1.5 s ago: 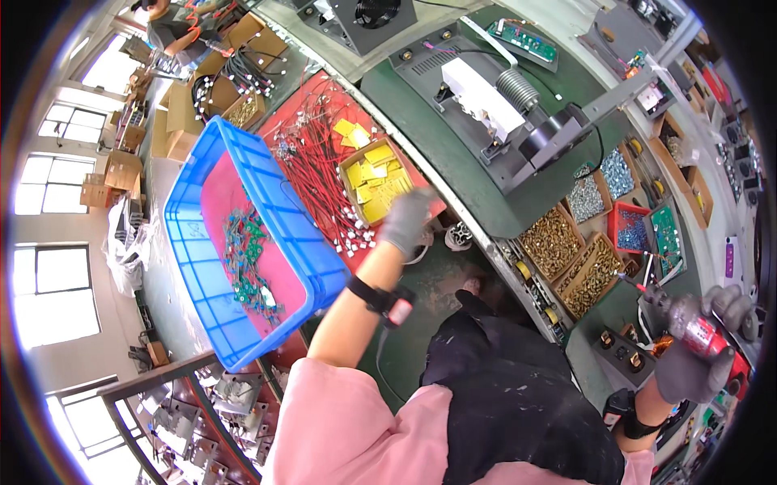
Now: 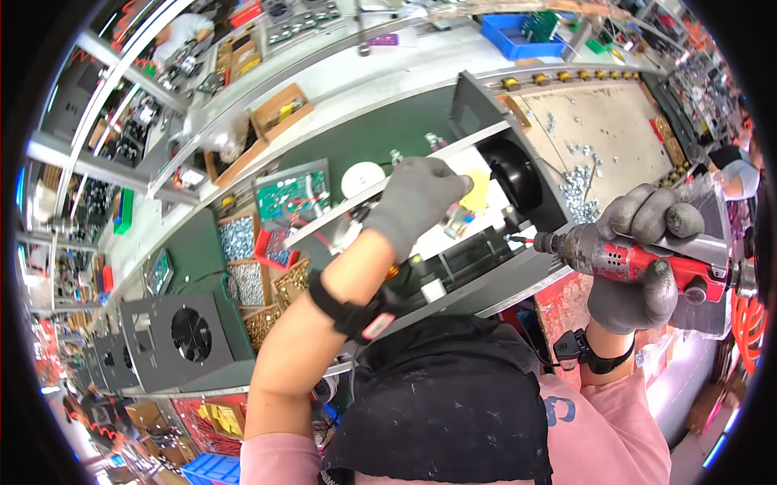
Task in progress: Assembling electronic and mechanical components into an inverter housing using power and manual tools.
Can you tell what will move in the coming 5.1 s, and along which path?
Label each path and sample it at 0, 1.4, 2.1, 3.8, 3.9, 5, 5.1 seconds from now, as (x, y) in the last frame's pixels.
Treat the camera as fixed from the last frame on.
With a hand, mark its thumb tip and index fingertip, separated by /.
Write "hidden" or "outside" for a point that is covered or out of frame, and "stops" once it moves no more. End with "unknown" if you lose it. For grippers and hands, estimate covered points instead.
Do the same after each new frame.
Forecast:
red pneumatic screwdriver: (643, 261) (530, 98) (601, 131) (551, 175) (537, 155) (567, 145) (563, 143)
small yellow insulating plate: (476, 190) (485, 182) (487, 165) (479, 171) stops
left hand: (460, 187)/(443, 195) (483, 191)/(466, 185) (475, 154)/(480, 164) (482, 301)/(473, 290) (482, 303)/(474, 290) (448, 163)/(456, 191) (450, 162)/(457, 193)
right hand: (653, 283)/(678, 205) (489, 123)/(485, 93) (630, 144)/(621, 88) (507, 174)/(520, 147) (500, 158)/(510, 132) (579, 153)/(569, 99) (585, 153)/(574, 98)

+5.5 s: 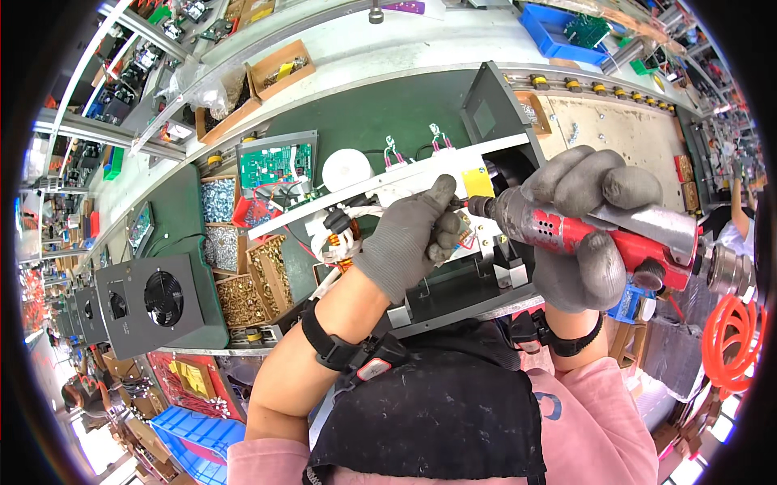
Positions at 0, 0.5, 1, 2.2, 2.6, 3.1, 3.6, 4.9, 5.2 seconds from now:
red pneumatic screwdriver: (580, 233) (534, 127) (530, 133) (594, 242) (588, 194) (576, 184) (573, 187) (550, 124) (550, 124)
left hand: (443, 177)/(454, 209) (419, 221)/(434, 207) (413, 196)/(423, 209) (444, 180)/(464, 222) (422, 182)/(454, 225) (441, 221)/(454, 209) (442, 218)/(453, 206) (430, 221)/(445, 207) (419, 232)/(435, 219)
right hand: (580, 254)/(625, 185) (488, 125)/(500, 88) (475, 136)/(484, 117) (606, 251)/(628, 170) (550, 181)/(571, 149) (526, 173)/(544, 153) (521, 175)/(536, 158) (516, 131)/(519, 104) (529, 123)/(526, 88)

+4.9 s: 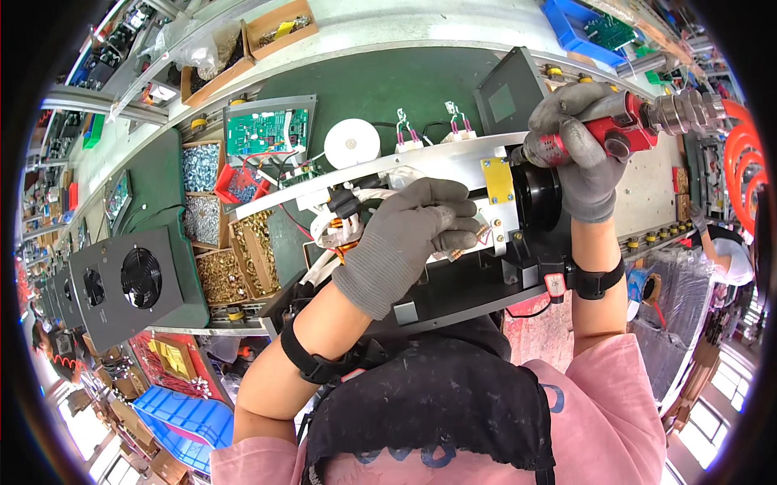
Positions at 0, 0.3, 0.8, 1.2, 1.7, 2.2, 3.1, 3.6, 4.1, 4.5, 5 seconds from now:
red pneumatic screwdriver: (597, 133) (603, 147) (612, 231) (586, 255) (613, 411) (519, 459) (537, 365) (535, 359) hidden hidden hidden
inverter housing with copper coil and wiring: (427, 239) (427, 239) (427, 239) (427, 239) (427, 239) (427, 239) (478, 213) (617, 175) (679, 187) stops
green pallet carrying wired housing: (382, 87) (382, 87) (382, 87) (382, 87) (382, 87) (382, 87) (459, 88) (543, 151) (634, 169) stops
red plastic parts bin: (240, 184) (240, 184) (240, 184) (240, 184) (240, 184) (243, 165) (255, 167) stops
left hand: (448, 213)/(463, 197) (437, 226)/(452, 210) (407, 221)/(423, 214) (330, 226)/(352, 219) (261, 241)/(257, 240) (266, 137)/(262, 144) (349, 295)/(335, 286) (501, 295)/(500, 290) (300, 254)/(298, 252) (210, 264)/(194, 258) (192, 179)/(193, 172)
right hand: (561, 132)/(567, 104) (579, 128)/(581, 90) (582, 201)/(590, 156) (557, 211)/(567, 161) (641, 392)/(664, 367) (539, 448)/(555, 438) (523, 366)/(539, 364) (520, 364)/(537, 357) (539, 362)/(558, 354) (501, 329)/(521, 314) (446, 304)/(459, 285)

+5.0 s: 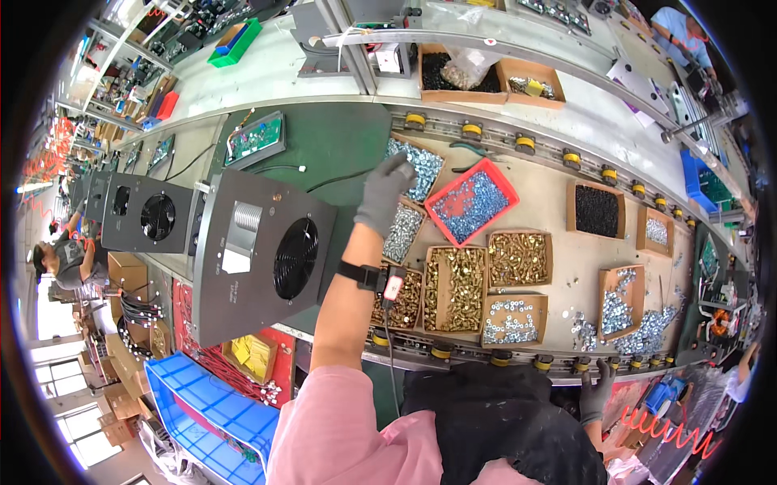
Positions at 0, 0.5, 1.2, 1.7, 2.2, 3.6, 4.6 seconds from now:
dark inverter housing with fan and heatsink: (265, 255) (270, 253) (484, 271) (623, 324) (630, 344) (586, 315) (586, 315)
green pallet carrying fan housing: (328, 176) (335, 169) (490, 202) (595, 240) (600, 238) (561, 224) (561, 224)
red cable: hidden hidden hidden hidden hidden (550, 319) (627, 389)
left hand: (402, 172)/(396, 162) (365, 280)/(340, 260) (469, 306)/(455, 281) (562, 336)/(560, 306) (594, 377)/(596, 363) (476, 283)/(464, 258) (309, 231)/(304, 232)
right hand: (585, 374)/(600, 361) (577, 391)/(590, 378) (633, 452)/(635, 452) (643, 448)/(647, 448) (661, 473)/(661, 475) (540, 277)/(542, 263) (624, 356)/(631, 332)

